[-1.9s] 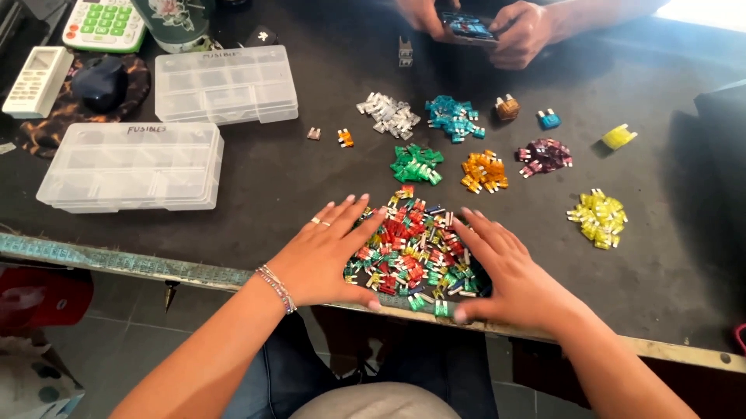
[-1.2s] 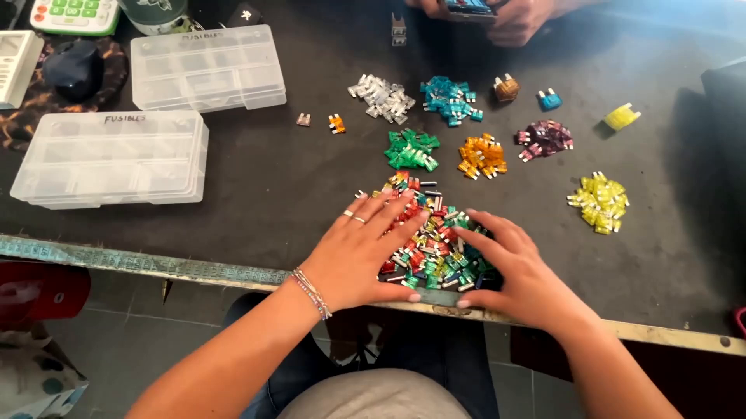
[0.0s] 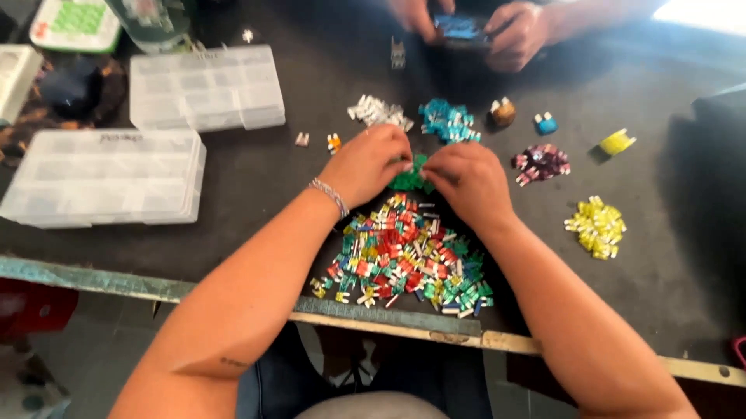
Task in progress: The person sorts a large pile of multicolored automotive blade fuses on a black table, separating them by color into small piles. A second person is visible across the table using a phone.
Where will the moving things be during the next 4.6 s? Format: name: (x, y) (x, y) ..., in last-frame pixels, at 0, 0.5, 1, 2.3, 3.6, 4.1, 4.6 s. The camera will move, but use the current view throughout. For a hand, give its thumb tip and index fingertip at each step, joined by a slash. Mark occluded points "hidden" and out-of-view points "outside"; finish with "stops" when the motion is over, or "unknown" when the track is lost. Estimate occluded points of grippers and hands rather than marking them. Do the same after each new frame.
green blade fuse: hidden hidden hidden hidden (438, 217) (432, 190) hidden
left hand: (410, 167)/(405, 160) (396, 207)/(399, 200) (401, 213)/(403, 201) (397, 162)/(398, 160) (432, 219)/(436, 206) (423, 196)/(427, 193) (388, 160)/(390, 151)
right hand: (422, 173)/(424, 167) (422, 212)/(419, 202) (452, 228)/(459, 216) (470, 240)/(462, 215) (442, 217)/(453, 212) (440, 202)/(440, 197) (453, 233)/(458, 221)

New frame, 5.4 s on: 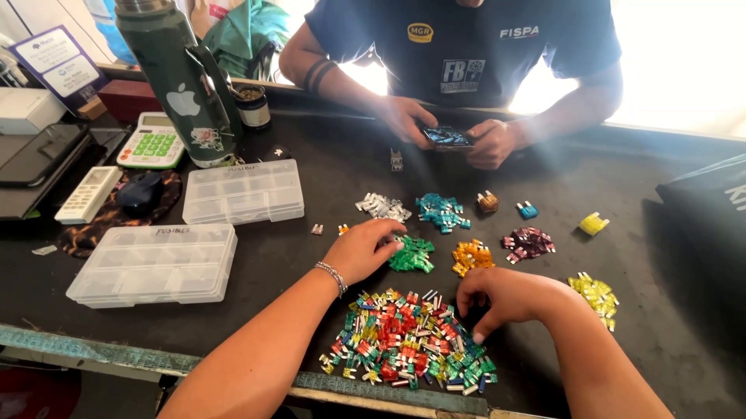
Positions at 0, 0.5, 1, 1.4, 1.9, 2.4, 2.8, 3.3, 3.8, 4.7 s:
green blade fuse: hidden hidden hidden hidden hidden (444, 296) (435, 273) hidden hidden hidden
left hand: (399, 247)/(402, 230) (401, 250)/(409, 235) (401, 251)/(407, 234) (402, 253)/(408, 235) (404, 254)/(409, 240) (435, 298)/(443, 276) (427, 272)/(434, 265) (398, 240)/(401, 234) (403, 240)/(404, 237) (395, 232)/(399, 221)
right hand: (477, 343)/(465, 314) (478, 345)/(469, 329) (477, 331)/(472, 321) (470, 335)/(467, 320) (485, 337)/(477, 323) (450, 297)/(456, 289) (443, 281)/(449, 270) (484, 345)/(475, 324) (486, 347)/(474, 325) (482, 359)/(472, 345)

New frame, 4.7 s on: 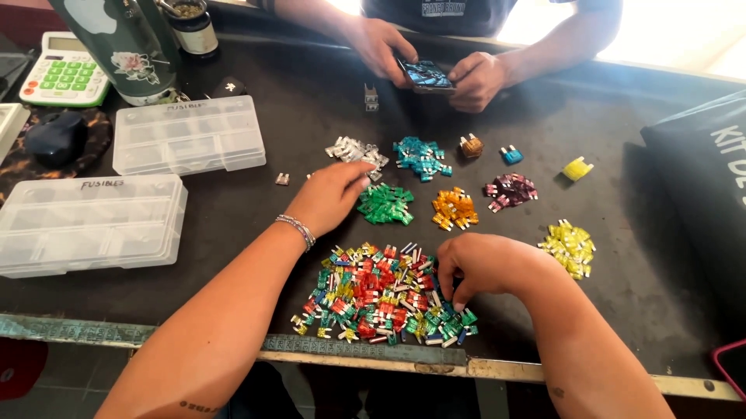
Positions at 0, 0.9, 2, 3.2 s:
pile of green fuses: (386, 204) (397, 210) (340, 233) (298, 231)
left hand: (367, 180)/(372, 168) (411, 221)/(414, 207) (365, 221)/(370, 217) (311, 233)/(320, 222)
right hand: (458, 311)/(448, 297) (459, 311)/(451, 296) (462, 315)/(452, 297) (437, 274)/(440, 261)

